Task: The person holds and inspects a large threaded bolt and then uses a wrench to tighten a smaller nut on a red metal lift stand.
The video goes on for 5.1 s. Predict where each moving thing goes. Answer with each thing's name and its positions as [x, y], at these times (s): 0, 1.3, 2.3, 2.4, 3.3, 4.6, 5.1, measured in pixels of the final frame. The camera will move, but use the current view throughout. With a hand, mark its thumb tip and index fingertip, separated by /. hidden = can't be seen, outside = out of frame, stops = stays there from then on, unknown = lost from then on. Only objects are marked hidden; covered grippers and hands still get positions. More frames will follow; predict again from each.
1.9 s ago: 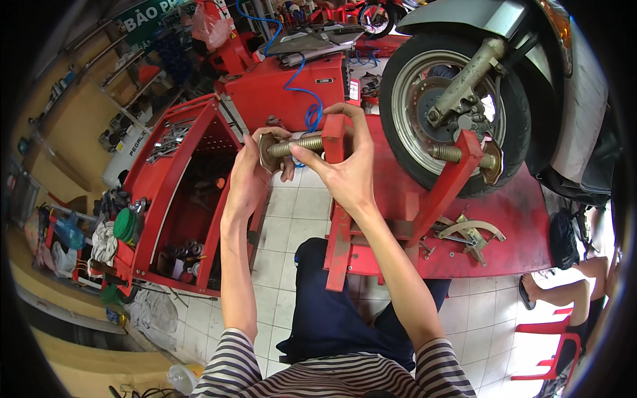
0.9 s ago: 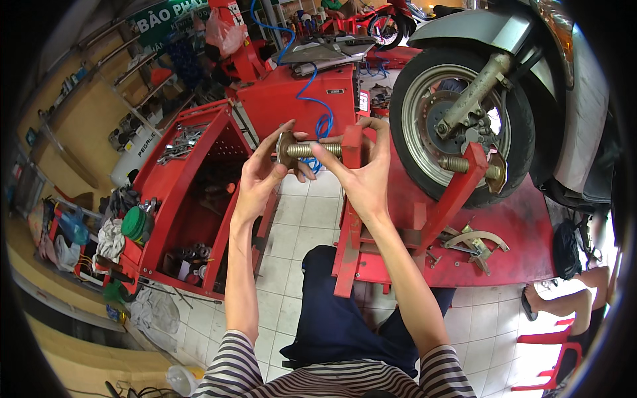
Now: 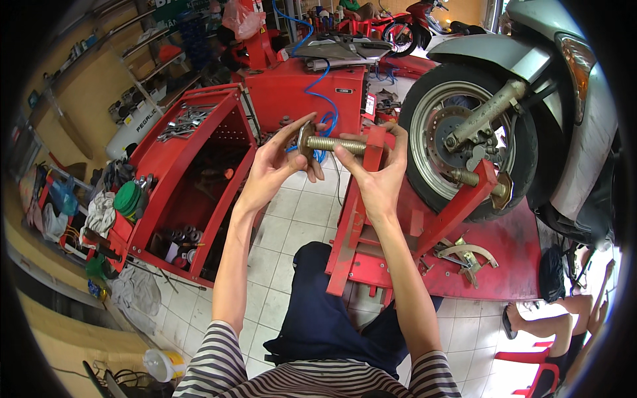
left hand: [311, 158]/[313, 115] [309, 153]/[312, 114] [303, 147]/[309, 116] [306, 160]/[309, 116] [301, 145]/[311, 118] [318, 166]/[314, 119] [308, 151]/[312, 116]

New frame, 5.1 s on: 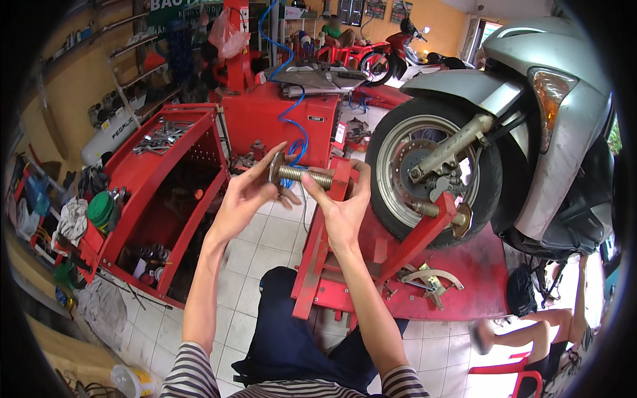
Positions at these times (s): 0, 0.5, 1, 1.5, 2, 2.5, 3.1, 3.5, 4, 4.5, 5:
left hand: [280, 181]/[285, 147] [281, 187]/[286, 146] [273, 175]/[285, 144] [278, 192]/[284, 147] [274, 143]/[289, 128] [255, 160]/[292, 169] [280, 176]/[288, 152] [277, 177]/[282, 158] [276, 176]/[283, 157] [272, 163]/[286, 163] [275, 165]/[288, 162]
right hand: [304, 177]/[341, 164] [309, 175]/[347, 163] [309, 176]/[346, 165] [310, 175]/[344, 159] [300, 175]/[341, 157] [305, 176]/[344, 168] [307, 173]/[341, 156] [311, 170]/[338, 160] [307, 172]/[333, 161] [306, 174]/[325, 170] [307, 170]/[318, 173]

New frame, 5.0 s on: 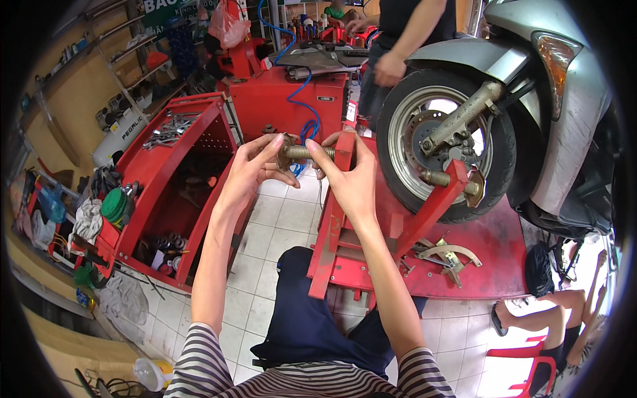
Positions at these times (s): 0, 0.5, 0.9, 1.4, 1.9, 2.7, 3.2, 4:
left hand: [280, 142]/[294, 139] [275, 142]/[290, 142] [269, 138]/[288, 147] [284, 157]/[285, 118] [263, 128]/[294, 106] [278, 131]/[295, 116] [291, 161]/[290, 114] [292, 168]/[287, 121]
right hand: [312, 144]/[325, 147] [310, 147]/[324, 145] [312, 147]/[326, 148] [314, 146]/[329, 152] [314, 144]/[333, 137] [313, 147]/[341, 129] stops

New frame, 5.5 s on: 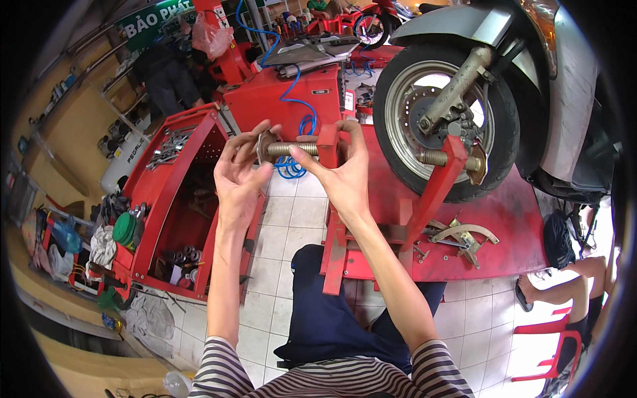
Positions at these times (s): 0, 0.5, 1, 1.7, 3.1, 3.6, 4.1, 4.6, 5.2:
left hand: [271, 163]/[259, 130] [256, 143]/[268, 123] [238, 127]/[248, 118] [276, 162]/[270, 144] [247, 122]/[269, 124] [262, 133]/[257, 116] [259, 143]/[267, 126] [259, 139]/[274, 151] [265, 150]/[261, 139]
right hand: [293, 152]/[329, 129] [293, 156]/[327, 126] [292, 152]/[325, 126] [294, 154]/[318, 129] [293, 160]/[312, 147] stops

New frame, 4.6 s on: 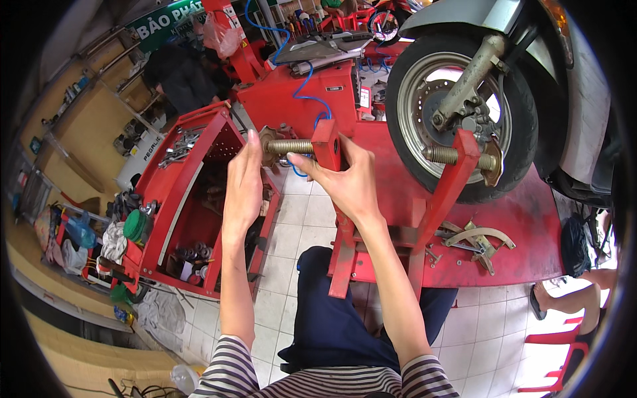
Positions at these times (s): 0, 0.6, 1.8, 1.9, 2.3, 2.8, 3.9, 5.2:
left hand: [257, 136]/[275, 148] [261, 148]/[257, 137] [265, 152]/[258, 117] [269, 139]/[264, 116] [258, 151]/[247, 126] [254, 141]/[271, 121] [261, 145]/[277, 126] [258, 137]/[267, 128]

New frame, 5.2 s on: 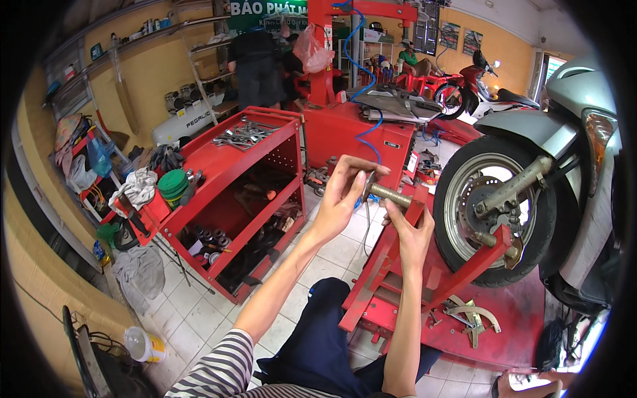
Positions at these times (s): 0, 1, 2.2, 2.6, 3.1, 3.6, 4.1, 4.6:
left hand: [366, 172]/[374, 168] [365, 169]/[378, 176] [373, 181]/[387, 170] [371, 175]/[384, 170] [368, 180]/[383, 171] [371, 182]/[386, 168] [360, 186]/[377, 167] [361, 181]/[380, 166]

